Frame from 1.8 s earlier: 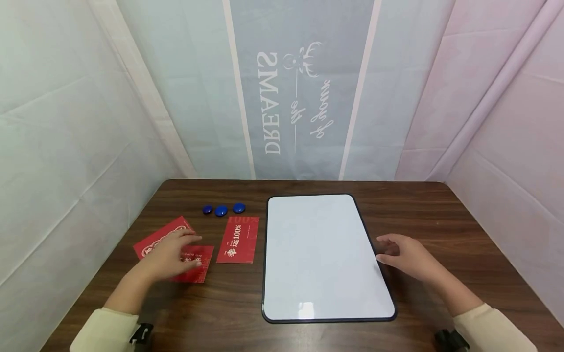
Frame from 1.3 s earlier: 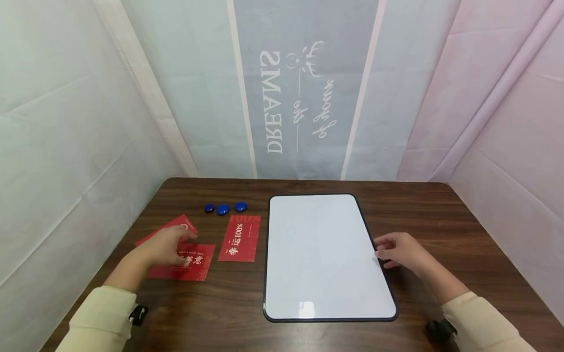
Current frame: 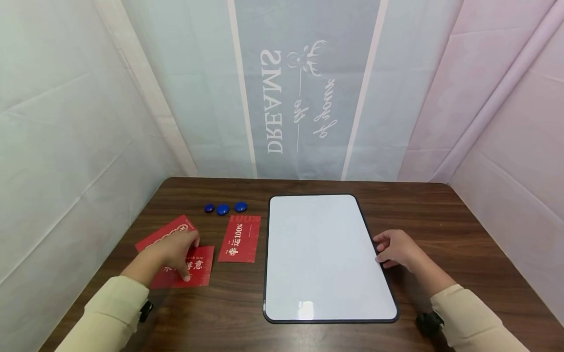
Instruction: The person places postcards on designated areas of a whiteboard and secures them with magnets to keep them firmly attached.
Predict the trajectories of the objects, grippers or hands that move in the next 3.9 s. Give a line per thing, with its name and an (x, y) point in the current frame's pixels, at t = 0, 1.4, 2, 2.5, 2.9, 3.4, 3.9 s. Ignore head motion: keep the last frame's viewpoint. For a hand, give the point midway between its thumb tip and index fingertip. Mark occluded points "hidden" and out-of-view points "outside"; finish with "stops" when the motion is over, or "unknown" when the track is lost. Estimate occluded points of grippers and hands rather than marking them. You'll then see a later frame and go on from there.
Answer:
red postcard reading 永怀善意: (182, 267) (178, 267) (187, 273) (200, 267) (214, 257) (238, 244) (259, 237)
left hand: (197, 266) (188, 253) (195, 255) (207, 247) (220, 239) (246, 228) (270, 222)

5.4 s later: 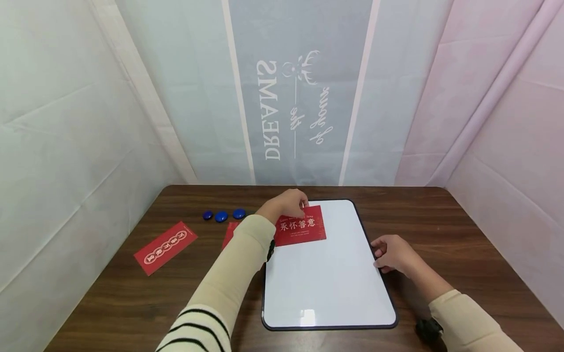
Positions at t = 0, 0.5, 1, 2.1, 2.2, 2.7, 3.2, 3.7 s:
left hand: (310, 215) (307, 217) (305, 221) (290, 211) (285, 210) (262, 212) (253, 218) (251, 218)

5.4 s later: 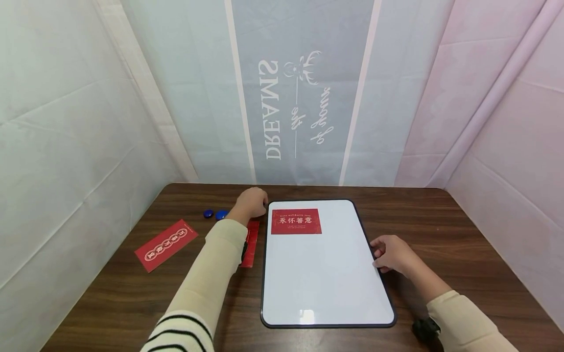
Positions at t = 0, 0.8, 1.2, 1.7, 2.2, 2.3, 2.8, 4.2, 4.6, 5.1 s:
round blue magnet: hidden (283, 204) (292, 206) (295, 210) (292, 210) stops
left hand: (269, 210) (289, 209) (298, 212) (300, 217) (297, 216) (296, 216) (286, 217) (253, 233) stops

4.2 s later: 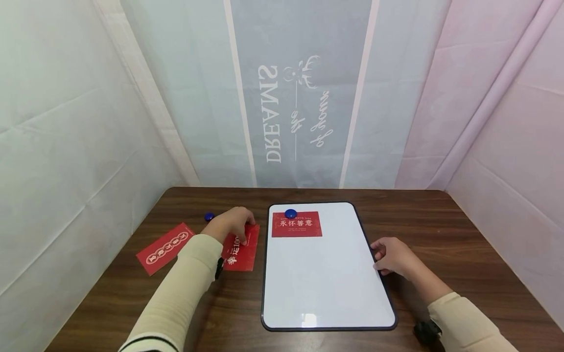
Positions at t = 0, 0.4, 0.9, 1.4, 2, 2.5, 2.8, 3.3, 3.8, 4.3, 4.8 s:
red postcard reading 幸运100%: (240, 247) (241, 246) (240, 247) (240, 247) (241, 247) (240, 247) (239, 247) (239, 245) (238, 246) (243, 241) (244, 235)
left hand: (254, 235) (253, 234) (252, 234) (251, 235) (251, 234) (251, 235) (252, 231) (253, 232) (250, 231) (250, 220) (250, 211)

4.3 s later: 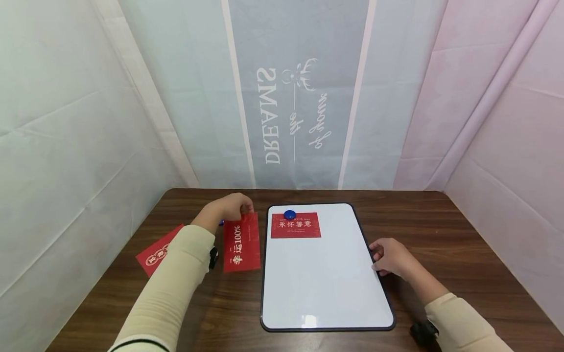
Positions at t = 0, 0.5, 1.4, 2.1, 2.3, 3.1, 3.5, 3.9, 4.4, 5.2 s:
red postcard reading 幸运100%: (241, 242) (242, 237) (277, 239) (304, 236) (312, 234) (333, 248) (339, 252) (341, 254) stops
left hand: (249, 221) (249, 213) (271, 216) (286, 227) (295, 227) (315, 244) (320, 247) (322, 249) (321, 249) (320, 256)

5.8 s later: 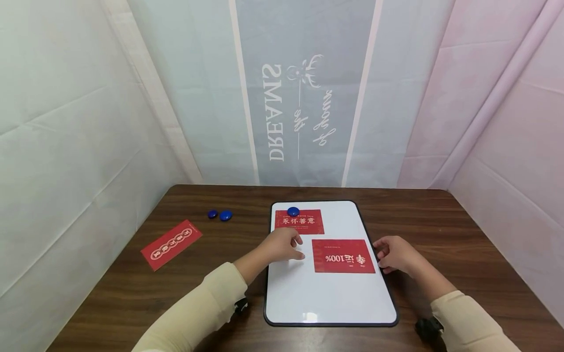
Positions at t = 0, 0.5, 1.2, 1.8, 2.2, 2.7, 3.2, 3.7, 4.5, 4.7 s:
left hand: (307, 253) (287, 243) (253, 235) (234, 222) (234, 216) (233, 213) (231, 214) (231, 215) (239, 216) (242, 219)

